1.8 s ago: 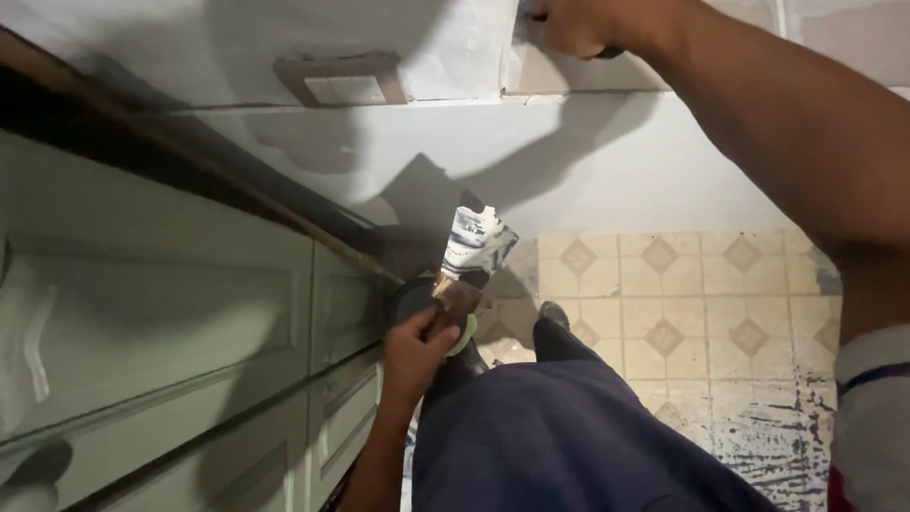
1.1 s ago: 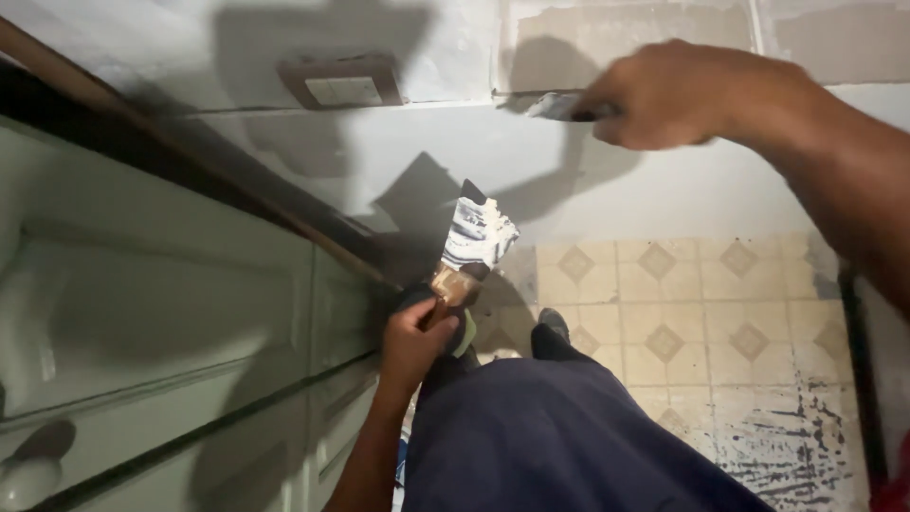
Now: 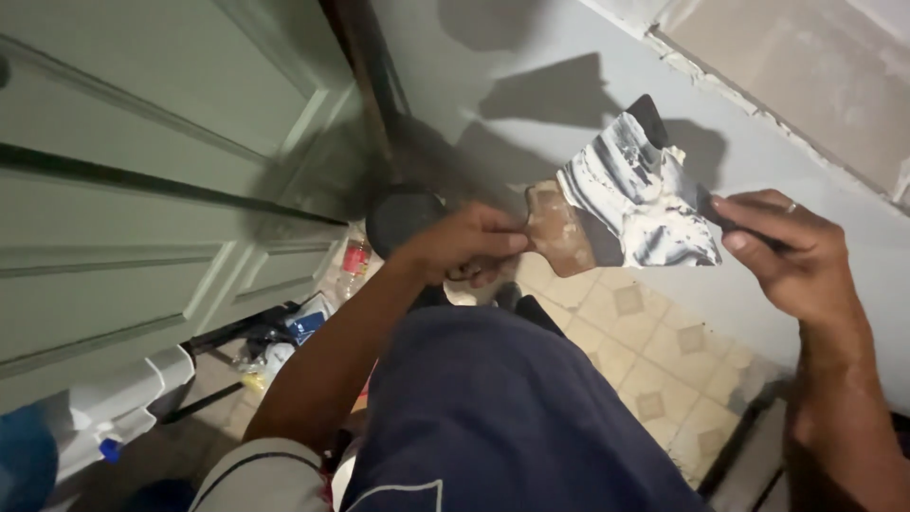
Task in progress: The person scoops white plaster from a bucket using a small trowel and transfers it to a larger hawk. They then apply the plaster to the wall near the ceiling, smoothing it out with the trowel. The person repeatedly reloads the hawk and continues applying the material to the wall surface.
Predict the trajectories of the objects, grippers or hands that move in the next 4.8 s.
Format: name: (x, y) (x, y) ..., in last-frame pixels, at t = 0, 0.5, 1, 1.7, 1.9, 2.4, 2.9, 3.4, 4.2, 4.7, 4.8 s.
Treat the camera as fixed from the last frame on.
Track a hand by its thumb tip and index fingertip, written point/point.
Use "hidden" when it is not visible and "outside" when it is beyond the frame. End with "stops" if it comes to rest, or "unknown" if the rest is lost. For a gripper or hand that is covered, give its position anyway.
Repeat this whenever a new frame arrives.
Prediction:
wide scraper with wooden handle: (614, 213) (526, 197) (503, 163) (467, 151) (439, 146) (421, 153) (414, 146) (432, 157) (503, 151) (498, 140) (499, 135)
narrow putty knife with dark handle: (711, 208) (690, 212) (642, 198) (660, 222) (629, 215) (601, 244) (581, 229) (595, 211) (631, 232) (616, 166) (696, 173)
left hand: (525, 244)/(521, 259) (445, 239)/(447, 250) (448, 210)/(452, 218) (391, 195)/(388, 209) (373, 195)/(364, 210) (364, 191)/(356, 206) (356, 202)/(341, 213) (379, 218)/(382, 216) (457, 207)/(457, 210) (448, 198)/(456, 191) (449, 195)/(459, 191)
right hand: (728, 237)/(722, 209) (694, 234)/(691, 214) (651, 235)/(642, 222) (675, 216)/(662, 235) (640, 223)/(636, 242) (612, 245)/(600, 253) (588, 234)/(580, 251) (591, 248)/(599, 223) (632, 261)/(633, 244) (600, 289)/(636, 186) (631, 309)/(704, 185)

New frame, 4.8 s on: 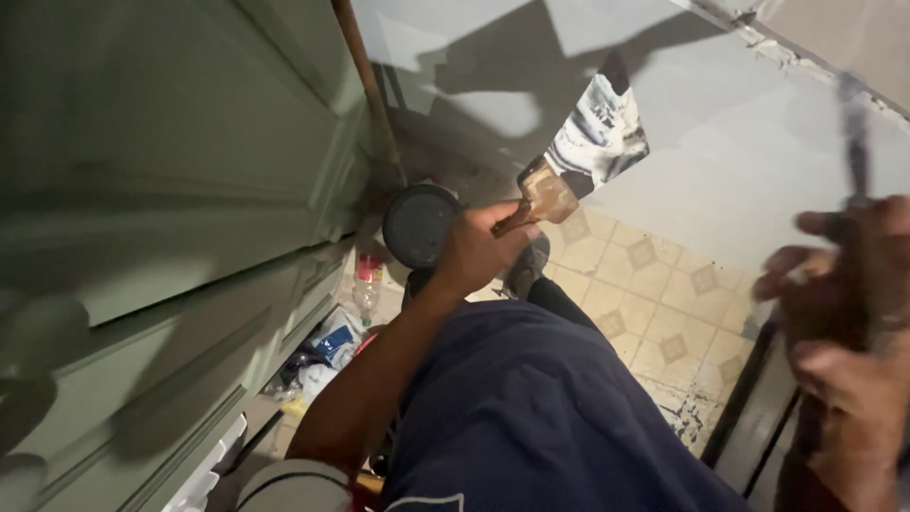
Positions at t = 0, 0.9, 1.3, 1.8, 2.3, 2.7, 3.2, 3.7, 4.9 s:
wide scraper with wooden handle: (579, 156) (606, 161) (614, 165) (616, 163) (556, 169) (536, 165) (534, 159) (533, 156) (533, 170)
narrow putty knife with dark handle: (859, 199) (774, 218) (759, 226) (770, 214) (761, 154) (758, 113) (776, 91) (847, 58) hidden
left hand: (535, 231)/(534, 219) (550, 232)/(547, 208) (555, 233)/(551, 219) (545, 227)/(545, 202) (504, 236)/(506, 207) (493, 232)/(490, 206) (493, 222)/(487, 197) (488, 224)/(484, 196) (501, 240)/(479, 213)
right hand: (798, 350)/(863, 208) (766, 232)/(790, 210) (763, 233)/(774, 213) (777, 226)/(781, 203) (740, 163)/(773, 150) (743, 112)/(771, 102) (766, 75)/(780, 80) (836, 13)/(832, 34) unknown

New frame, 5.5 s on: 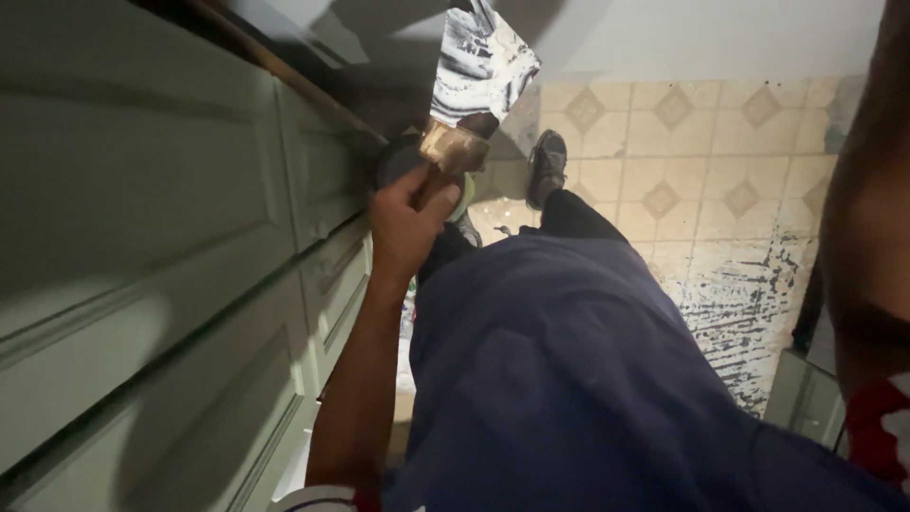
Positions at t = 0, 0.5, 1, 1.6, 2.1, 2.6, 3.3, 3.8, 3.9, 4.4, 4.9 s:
wide scraper with wooden handle: (472, 94) (461, 116) (460, 116) (445, 116) (453, 110) (515, 114) (548, 135) (573, 151) (568, 153) (496, 144) (475, 138)
narrow putty knife with dark handle: hidden outside outside outside outside (748, 4) outside (798, 7) outside outside outside
left hand: (457, 188)/(440, 162) (450, 207)/(443, 185) (449, 210)/(435, 180) (436, 208)/(414, 184) (441, 206)/(424, 178) (465, 209)/(448, 229) (464, 247)/(465, 255) (493, 249)/(466, 265) (491, 249)/(466, 265) (455, 236)/(429, 254) (445, 234)/(452, 208)

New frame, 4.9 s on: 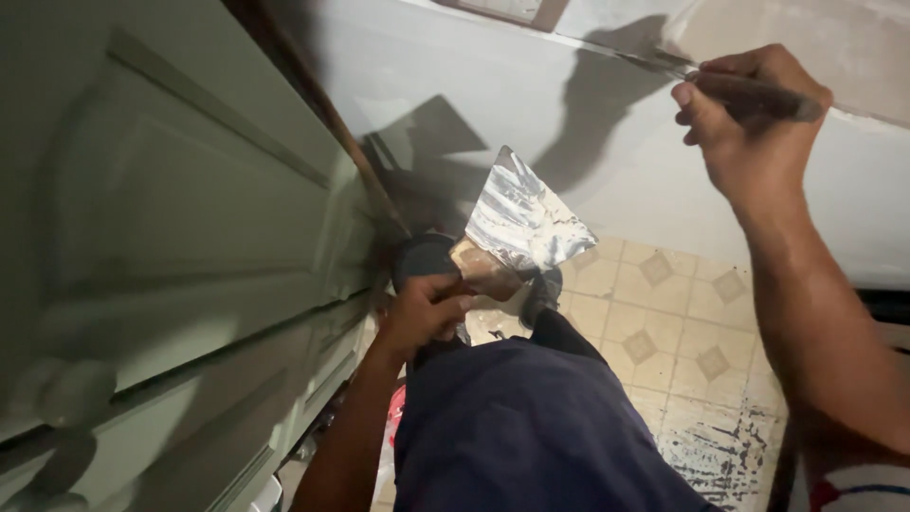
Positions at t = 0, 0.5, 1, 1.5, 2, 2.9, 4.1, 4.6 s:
wide scraper with wooden handle: (513, 232) (514, 227) (515, 224) (512, 226) (506, 222) (538, 230) (534, 267) (543, 261)
narrow putty knife with dark handle: (718, 85) (723, 28) (749, 48) (719, 37) (854, 102) (835, 219) (689, 142) (702, 142)
left hand: (472, 301)/(481, 283) (471, 296)/(473, 294) (472, 295)/(464, 298) (472, 295)/(481, 280) (463, 291)/(469, 276) (509, 304)/(503, 310) (519, 343)/(515, 355) (528, 339)/(522, 355)
right hand: (674, 79)/(709, 78) (685, 24)/(710, 36) (701, 39)/(730, 45) (671, 37)/(694, 43) outside/(889, 193) (829, 266)/(857, 220) (695, 146)/(678, 145) (710, 141)/(691, 139)

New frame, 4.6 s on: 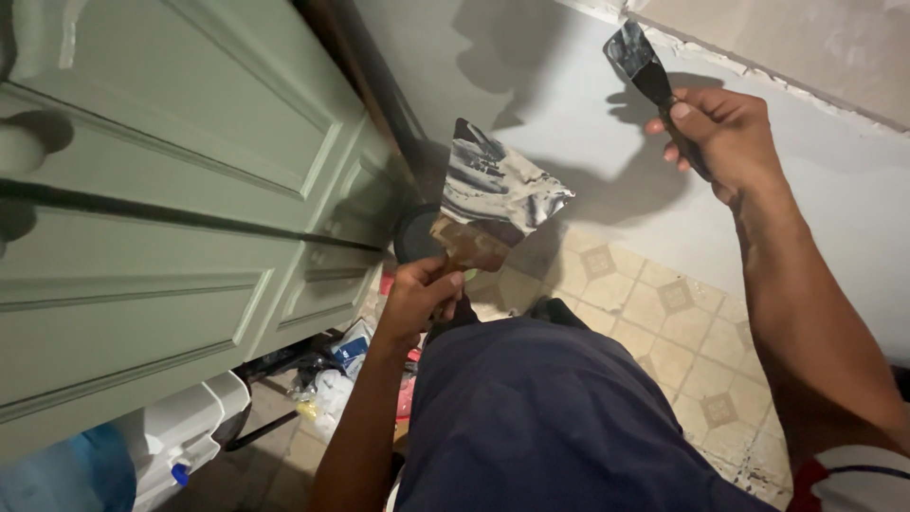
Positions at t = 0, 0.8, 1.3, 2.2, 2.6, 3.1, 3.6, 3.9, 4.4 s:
wide scraper with wooden handle: (492, 205) (510, 199) (534, 195) (571, 199) (593, 204) (607, 207) (629, 213) (636, 213) (667, 216)
narrow putty knife with dark handle: (667, 108) (704, 111) (734, 123) (790, 139) (814, 149) (851, 163) (885, 180) outside outside
left hand: (462, 277)/(453, 290) (478, 270)/(470, 279) (500, 268)/(499, 273) (540, 273)/(523, 281) (560, 277)/(530, 290) (574, 282)/(554, 293) (593, 285)/(572, 292) (600, 284)/(588, 284) (625, 287)/(603, 295)
right hand: (673, 107)/(658, 104) (714, 115)/(698, 101) (747, 126)/(731, 108) (804, 146)/(787, 126) (826, 157)/(810, 134) (865, 172)/(854, 147) (900, 190)/(887, 165) outside outside

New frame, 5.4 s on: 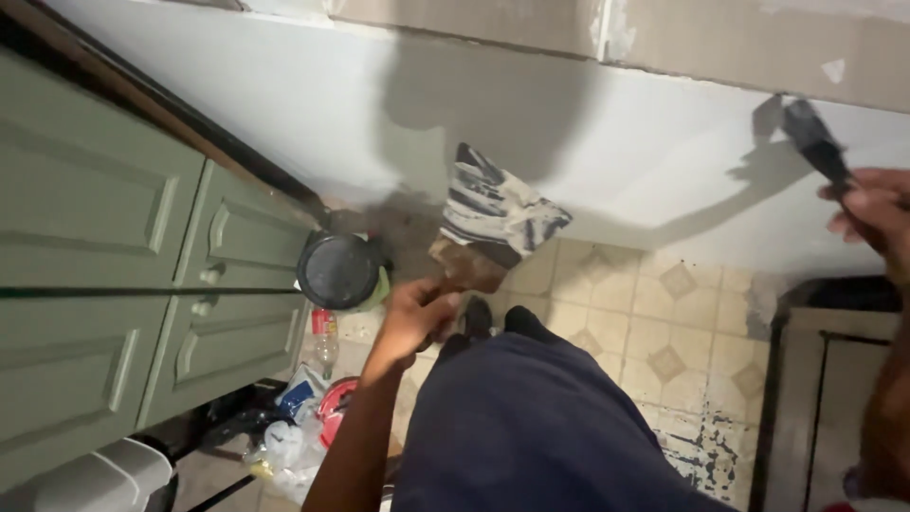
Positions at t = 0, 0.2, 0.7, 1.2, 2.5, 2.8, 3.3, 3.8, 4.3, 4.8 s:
wide scraper with wooden handle: (491, 228) (517, 242) (460, 266) (365, 299) (318, 234) (319, 232) (333, 224) (362, 217) (385, 214) (404, 210)
narrow putty knife with dark handle: (836, 174) (854, 230) (663, 263) (425, 147) (391, 100) (404, 103) (445, 110) (499, 123) (569, 139) (660, 168)
left hand: (454, 298)/(463, 288) (485, 311)/(491, 307) (458, 341)/(462, 330) (384, 361)/(385, 356) (321, 297)/(327, 294) (323, 298)/(327, 294) (334, 289)/(338, 283) (359, 284)/(362, 278) (379, 282)/(381, 274) (394, 280)/(399, 284)
right hand: (850, 195)/(844, 173) (855, 247)/(851, 236) (656, 257)/(662, 241) (429, 147)/(418, 152) (395, 97)/(384, 104) (409, 100)/(397, 106) (450, 111)/(437, 114) (506, 123)/(491, 125) (574, 139)/(558, 140) (665, 172)/(647, 173)

